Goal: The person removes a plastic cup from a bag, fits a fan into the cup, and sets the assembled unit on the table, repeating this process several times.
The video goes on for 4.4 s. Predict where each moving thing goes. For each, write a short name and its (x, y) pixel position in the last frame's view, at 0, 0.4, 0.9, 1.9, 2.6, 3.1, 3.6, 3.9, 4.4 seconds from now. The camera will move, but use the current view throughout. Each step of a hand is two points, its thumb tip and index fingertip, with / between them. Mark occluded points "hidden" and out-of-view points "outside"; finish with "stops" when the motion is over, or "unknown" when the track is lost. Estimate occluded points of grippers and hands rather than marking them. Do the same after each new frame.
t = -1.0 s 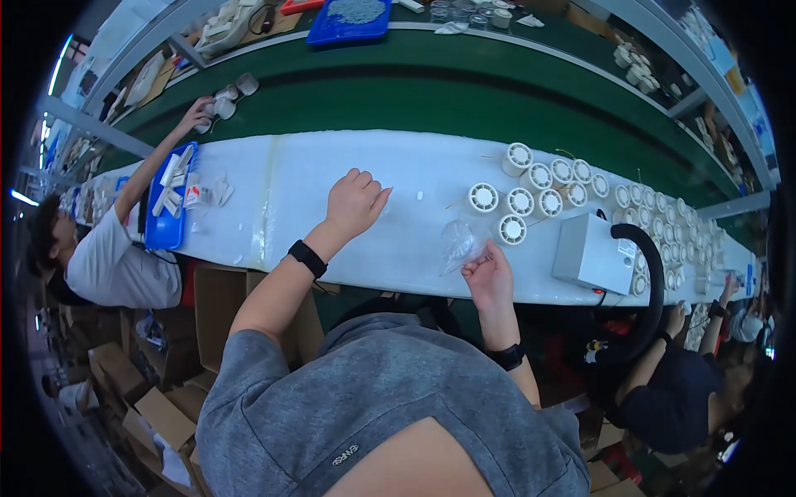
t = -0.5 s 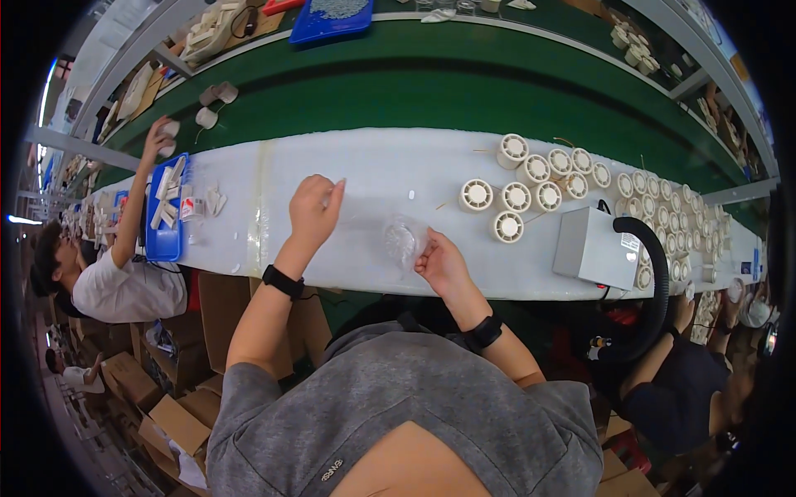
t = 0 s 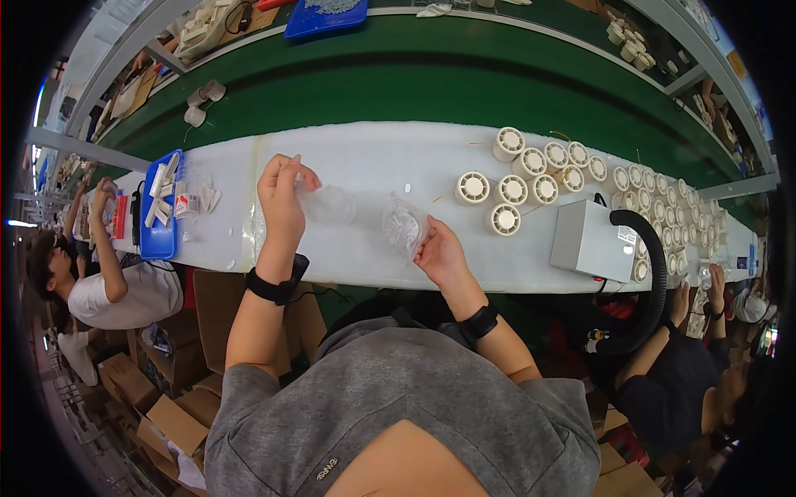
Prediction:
clear plastic bag: (403, 224) (401, 205) (372, 206) (383, 168) (360, 299) (469, 422) (517, 432) (541, 410) (584, 418)
clear plastic cup: (399, 226) (405, 208) hidden hidden (368, 200) stops
left hand: (297, 160)/(305, 168) (397, 223)/(389, 196) (384, 198)/(380, 195) (353, 191)/(354, 187) (342, 266)/(345, 254) (503, 410)/(496, 419) (544, 402)/(532, 418) (572, 396)/(558, 418) (596, 422)/(603, 409)
right hand: (429, 218)/(410, 217) (424, 205)/(408, 206) (399, 216)/(407, 187) (389, 224)/(402, 183) (369, 292)/(386, 236) (478, 419)/(496, 413) (502, 456)/(527, 452) (537, 412)/(556, 406) (605, 406)/(605, 374)

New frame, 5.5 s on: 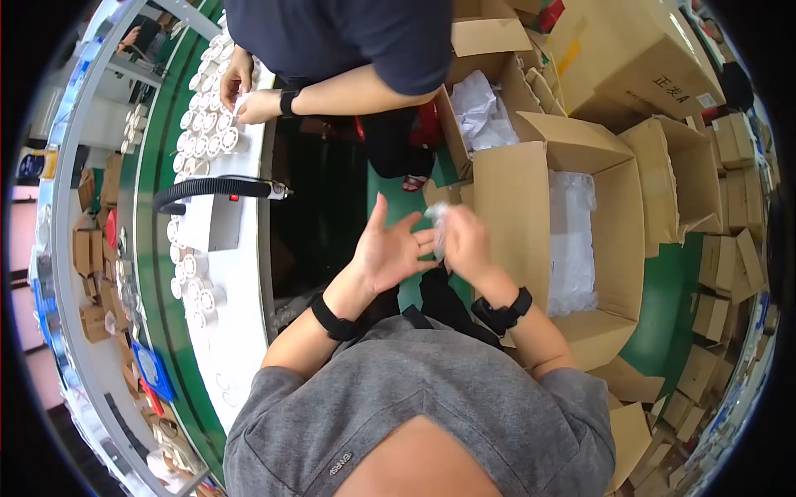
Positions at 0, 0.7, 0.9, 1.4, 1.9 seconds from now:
clear plastic bag: (439, 230) (365, 301) (359, 354) (346, 408) hidden
left hand: (385, 194)/(432, 207) (362, 298)/(366, 299) (340, 344)/(358, 348) (336, 420)/(340, 404) (364, 389)/(367, 384)
right hand: (443, 219)/(440, 210) (386, 318)/(372, 311) (378, 350)/(373, 341) (417, 354)/(417, 344) (424, 394)/(427, 383)

